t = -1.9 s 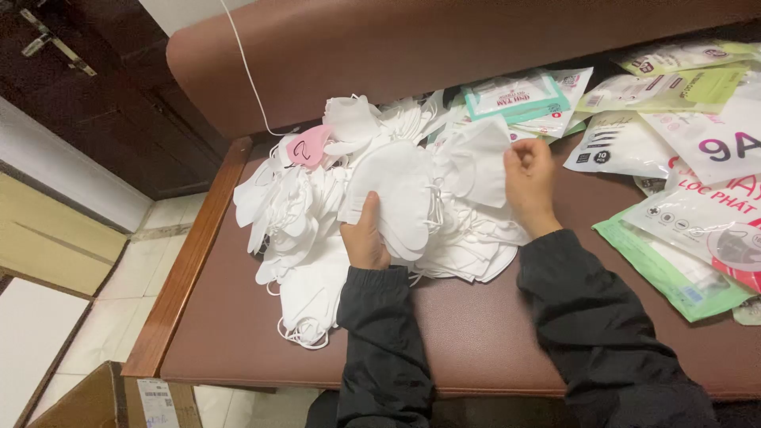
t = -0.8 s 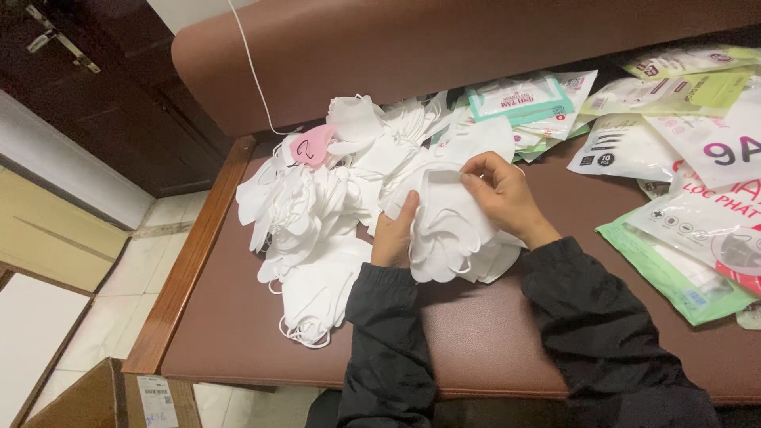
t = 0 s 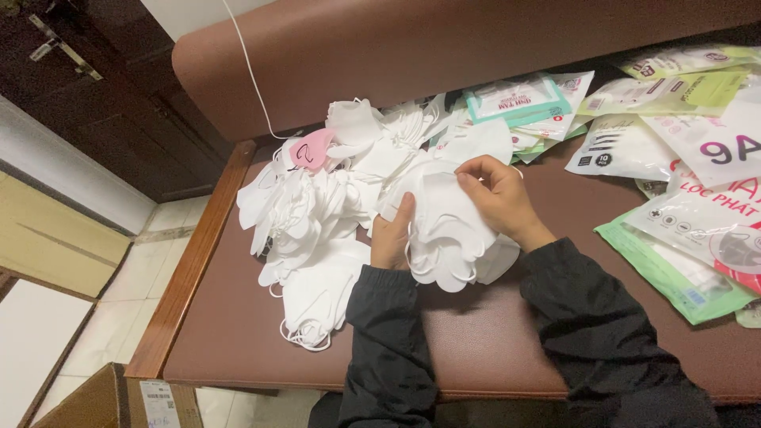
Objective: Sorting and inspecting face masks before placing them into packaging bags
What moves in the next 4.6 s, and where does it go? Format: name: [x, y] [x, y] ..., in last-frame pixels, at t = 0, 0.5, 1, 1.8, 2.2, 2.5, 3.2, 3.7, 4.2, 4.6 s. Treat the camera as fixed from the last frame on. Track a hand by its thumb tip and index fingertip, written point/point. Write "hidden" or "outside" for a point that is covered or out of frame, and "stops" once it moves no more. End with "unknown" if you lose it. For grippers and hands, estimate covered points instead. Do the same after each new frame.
stack of white face masks: [438, 226] [437, 222] [421, 215] [437, 219] [414, 209] [411, 206] [420, 185] [411, 195] stops
white folded face mask: [452, 216] [444, 213] [474, 171] [442, 204] hidden hidden hidden hidden hidden hidden
white folded face mask: hidden hidden hidden [481, 152] [481, 152] [473, 155] [440, 167] [412, 181] hidden hidden
left hand: [410, 190]/[408, 187] [411, 196]/[400, 193] [405, 195]/[394, 191] [433, 205]/[395, 171] [405, 206]/[393, 192] [399, 205]/[393, 196] [453, 219]/[413, 178] [395, 196]/[397, 189] [397, 197]/[398, 194] [389, 195]/[390, 191]
right hand: [459, 176]/[459, 171] [455, 181]/[466, 178] [499, 144]/[499, 156] [454, 185]/[472, 176] [505, 167]/[510, 163] [485, 175]/[496, 165] [473, 167]/[463, 152] [458, 176]/[449, 153] [465, 244]/[461, 169] [470, 224]/[469, 199]

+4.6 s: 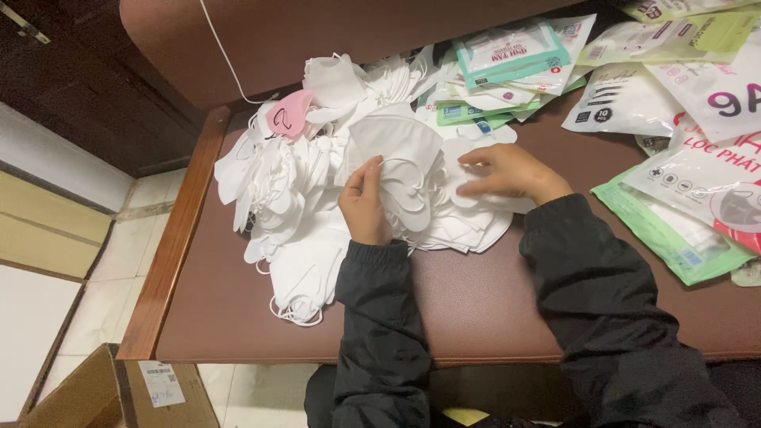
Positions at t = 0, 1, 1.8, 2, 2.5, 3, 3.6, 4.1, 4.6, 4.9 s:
stack of white face masks: [396, 164] [391, 166] [432, 233] [441, 227] [423, 170] [421, 175] [346, 163] [359, 163] [382, 167] [343, 160]
white folded face mask: [466, 169] [482, 159] [454, 218] [460, 216] [428, 161] [421, 172] hidden hidden hidden hidden
white folded face mask: hidden hidden hidden hidden hidden hidden [423, 172] [447, 88] [382, 161] hidden
left hand: [374, 163]/[375, 158] [366, 162]/[369, 159] [406, 174]/[434, 196] [438, 201]/[438, 201] [413, 167]/[409, 164] [405, 162]/[403, 165] [316, 171]/[322, 158] [353, 172]/[282, 163] [354, 153]/[371, 153] [319, 169]/[330, 173]
right hand: [462, 190]/[461, 163] [488, 137]/[488, 130] [436, 169]/[435, 166] [431, 163]/[432, 155] [449, 141]/[456, 130] [453, 137]/[462, 118] [416, 193]/[415, 177] [468, 120]/[465, 121] [419, 168]/[415, 164] [411, 199]/[410, 168]

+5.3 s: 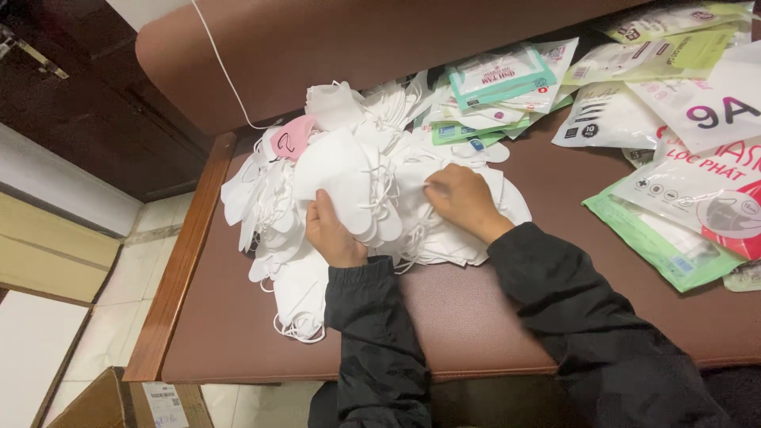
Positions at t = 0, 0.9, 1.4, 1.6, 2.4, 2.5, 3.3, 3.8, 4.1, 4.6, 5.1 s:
stack of white face masks: [342, 181] [343, 187] [344, 187] [344, 187] [378, 190] [363, 187] [352, 188] [362, 188] [373, 190] stops
white folded face mask: [416, 184] [340, 179] hidden hidden hidden hidden hidden hidden hidden hidden hidden
white folded face mask: hidden [415, 187] [416, 189] [423, 151] [378, 186] hidden hidden hidden hidden hidden hidden
white folded face mask: hidden hidden hidden hidden hidden hidden [429, 183] [437, 164] [437, 146] [382, 186] hidden
left hand: [319, 193]/[330, 199] [314, 188]/[326, 194] [315, 194]/[325, 200] [318, 197]/[327, 202] [355, 181]/[359, 191] [338, 185]/[342, 197] [328, 182]/[333, 191] [338, 186]/[342, 198] [354, 182]/[358, 198] [353, 192]/[354, 200] [355, 193]/[356, 200]
right hand: [428, 191]/[426, 183] [408, 209]/[404, 178] [421, 202]/[420, 198] [453, 156]/[457, 145] [427, 177]/[421, 161] [418, 202]/[415, 180] [449, 177]/[449, 165] [469, 147]/[468, 139] [474, 134]/[479, 126] [431, 186]/[442, 152] [438, 195]/[436, 189]

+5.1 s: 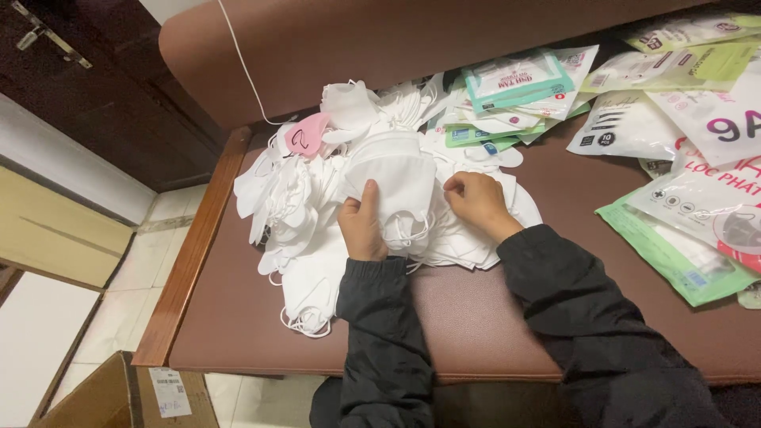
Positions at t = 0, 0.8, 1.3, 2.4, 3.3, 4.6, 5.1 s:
stack of white face masks: [390, 188] [405, 198] [403, 199] [353, 190] [365, 193] stops
white folded face mask: [447, 196] [407, 169] [403, 190] hidden hidden hidden hidden
white folded face mask: hidden hidden hidden [417, 172] [436, 169] [373, 188] hidden
left hand: [367, 190]/[367, 197] [388, 186]/[385, 185] [384, 184]/[376, 182] [331, 196]/[325, 193] [354, 197]/[350, 185] [352, 196]/[348, 184] [346, 197]/[341, 186]
right hand: [448, 195]/[446, 189] [446, 170]/[439, 150] [447, 180]/[441, 165] [410, 176]/[427, 147] [462, 161]/[464, 143] [450, 170]/[454, 149] [452, 148]/[451, 139]

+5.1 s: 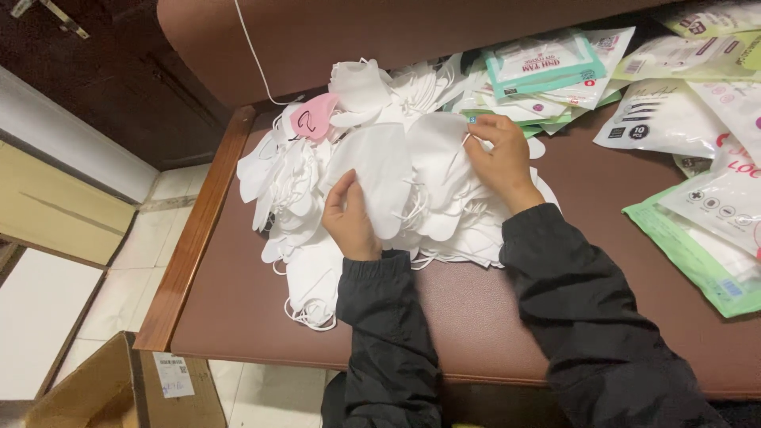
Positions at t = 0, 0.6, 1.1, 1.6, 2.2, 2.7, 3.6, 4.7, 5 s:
stack of white face masks: [373, 178] [394, 188] [383, 179] [392, 177] [372, 178] [371, 180] [398, 189] [383, 189] [385, 182]
white folded face mask: [440, 157] [407, 174] [388, 167] hidden hidden hidden hidden hidden hidden
white folded face mask: hidden hidden [451, 161] [460, 119] [369, 169] hidden hidden hidden hidden
white folded face mask: hidden hidden hidden hidden [442, 176] [453, 173] [417, 177] hidden hidden
white folded face mask: hidden hidden hidden hidden hidden hidden hidden [459, 117] [475, 102]
left hand: [355, 185]/[349, 174] [374, 172]/[372, 169] [354, 183]/[342, 166] [362, 177]/[362, 168] [342, 178]/[344, 176] [340, 179]/[341, 176] [388, 174]/[379, 174] [373, 174]/[368, 169] [371, 174]/[367, 170]
right hand: [466, 137]/[466, 127] [431, 147]/[426, 141] [455, 167]/[476, 140] [474, 113]/[478, 105] [445, 155]/[458, 138] [463, 146]/[468, 140] [460, 152]/[478, 138] [500, 101]/[510, 77] [514, 92]/[521, 67]

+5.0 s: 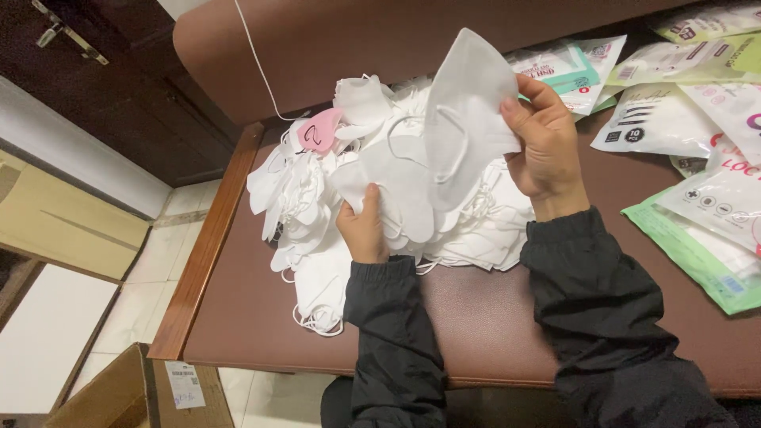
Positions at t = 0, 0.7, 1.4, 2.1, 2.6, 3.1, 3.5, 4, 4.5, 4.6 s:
stack of white face masks: [386, 193] [401, 192] [381, 188] [380, 187] [395, 183] [397, 188] [393, 185] [405, 190] [395, 186] [391, 183]
white folded face mask: [468, 113] [404, 180] hidden hidden hidden hidden hidden hidden hidden hidden
white folded face mask: hidden hidden [451, 175] [456, 141] [401, 180] hidden hidden hidden hidden hidden
white folded face mask: hidden hidden hidden hidden hidden [451, 152] [462, 145] [420, 178] [404, 183] [399, 179]
white folded face mask: hidden hidden hidden hidden hidden hidden [496, 93] [433, 130] [469, 106] [464, 101]
left hand: [372, 185]/[368, 182] [388, 180]/[383, 184] [362, 182]/[357, 185] [372, 181]/[368, 183] [385, 180]/[379, 182] [388, 184]/[378, 186] [385, 184]/[368, 176] [400, 172]/[395, 171] [383, 183]/[361, 175] [384, 191]/[326, 175]
right hand: [506, 103]/[512, 79] [450, 138]/[452, 131] [455, 173]/[475, 141] [496, 117]/[499, 111] [448, 161]/[464, 138] [461, 159]/[473, 134] [500, 109]/[508, 100] [445, 144]/[452, 137] [494, 111]/[492, 115] [495, 106]/[492, 109]

